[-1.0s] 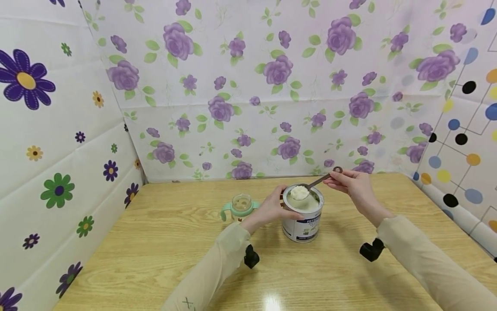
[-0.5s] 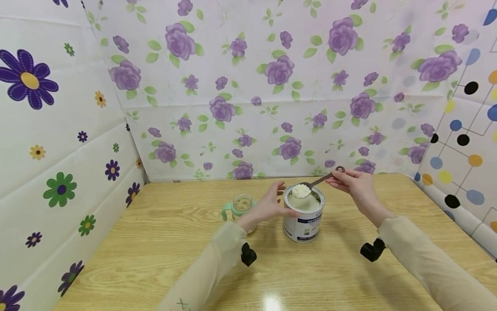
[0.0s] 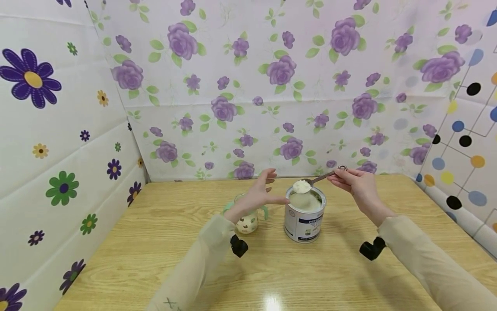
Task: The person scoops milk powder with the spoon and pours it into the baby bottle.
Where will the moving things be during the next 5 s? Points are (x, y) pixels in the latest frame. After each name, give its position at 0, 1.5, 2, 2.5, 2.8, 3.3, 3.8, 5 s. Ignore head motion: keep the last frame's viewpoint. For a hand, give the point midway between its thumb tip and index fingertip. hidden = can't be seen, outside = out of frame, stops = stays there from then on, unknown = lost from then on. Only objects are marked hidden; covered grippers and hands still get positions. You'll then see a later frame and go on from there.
brown measuring spoon: (315, 181) (278, 174) (267, 178) (263, 181) (262, 182) (257, 184) (254, 188) (253, 193)
left hand: (278, 183) (236, 187) (239, 200) (242, 202) stops
right hand: (330, 170) (290, 163) (278, 168) (274, 169) (272, 170) (266, 171) (259, 175) (258, 182)

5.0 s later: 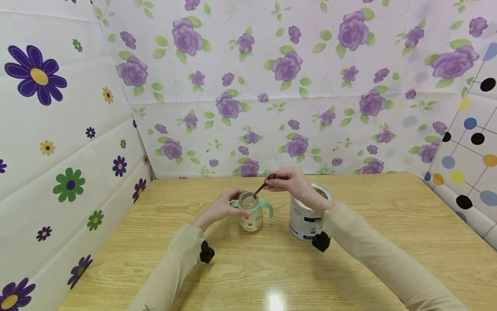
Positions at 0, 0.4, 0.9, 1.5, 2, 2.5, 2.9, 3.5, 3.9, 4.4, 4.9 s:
brown measuring spoon: (258, 191) (257, 195) (258, 193) (260, 187) (263, 184) (272, 174) (293, 165) (315, 172) (319, 177) (321, 181) (322, 185)
left hand: (247, 201) (247, 201) (247, 201) (247, 201) (248, 201) (245, 197) (248, 187) (273, 186) (285, 190) (296, 194) (300, 197)
right hand: (263, 180) (264, 184) (266, 182) (267, 177) (271, 174) (286, 164) (305, 156) (325, 162) (326, 166) (326, 171) (326, 175)

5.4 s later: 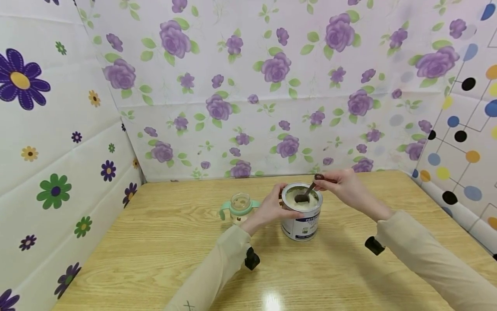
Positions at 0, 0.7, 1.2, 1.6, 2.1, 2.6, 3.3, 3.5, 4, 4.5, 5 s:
brown measuring spoon: (308, 191) (309, 197) (310, 195) (310, 190) (311, 188) (311, 189) (312, 188) (312, 187) (313, 182) (303, 175) (285, 172)
left hand: (292, 198) (292, 198) (291, 197) (291, 198) (291, 198) (292, 197) (291, 198) (291, 198) (285, 189) (266, 175) (243, 176)
right hand: (310, 183) (311, 183) (317, 181) (319, 177) (321, 177) (321, 177) (321, 176) (323, 175) (325, 172) (317, 165) (298, 162)

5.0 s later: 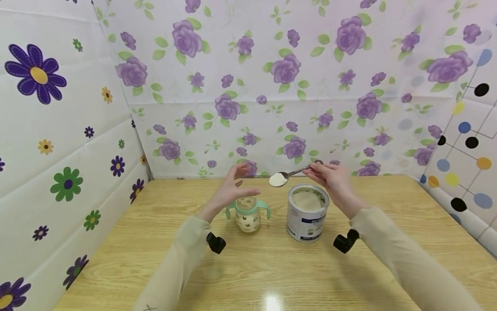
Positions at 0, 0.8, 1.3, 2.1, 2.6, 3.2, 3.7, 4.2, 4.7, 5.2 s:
brown measuring spoon: (293, 173) (278, 176) (269, 178) (259, 183) (257, 186) (256, 191) stops
left hand: (250, 176) (244, 200) stops
right hand: (306, 163) (290, 165) (280, 167) (268, 170) (263, 173) (261, 179) (263, 186) stops

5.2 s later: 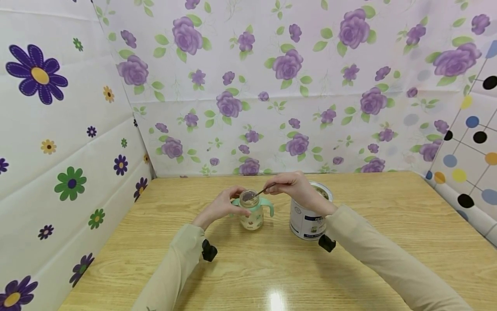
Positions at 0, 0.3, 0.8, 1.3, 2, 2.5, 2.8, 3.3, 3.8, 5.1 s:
brown measuring spoon: (259, 193) (259, 192) (259, 191) (263, 182) (286, 168) (312, 165) (318, 172) (322, 180) (322, 185) (316, 197)
left hand: (248, 201) (248, 201) (248, 201) (248, 201) (249, 189) (265, 182) (283, 186) (295, 192) (299, 196) (302, 197)
right hand: (264, 187) (265, 184) (265, 182) (271, 172) (298, 160) (322, 157) (327, 163) (328, 172) (327, 178) (319, 185)

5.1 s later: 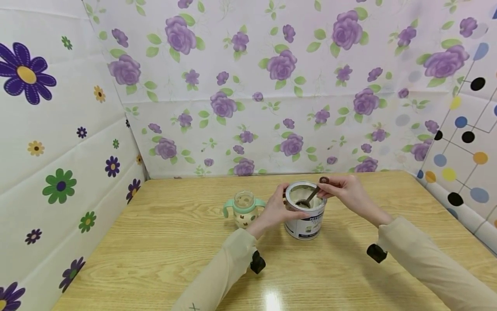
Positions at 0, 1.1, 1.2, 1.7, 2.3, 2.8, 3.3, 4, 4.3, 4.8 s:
brown measuring spoon: (311, 197) (313, 198) (313, 198) (313, 195) (314, 190) (315, 187) (315, 185) stops
right hand: (314, 185) (317, 182) (317, 182) (319, 180) (325, 178) (327, 178) (328, 176) stops

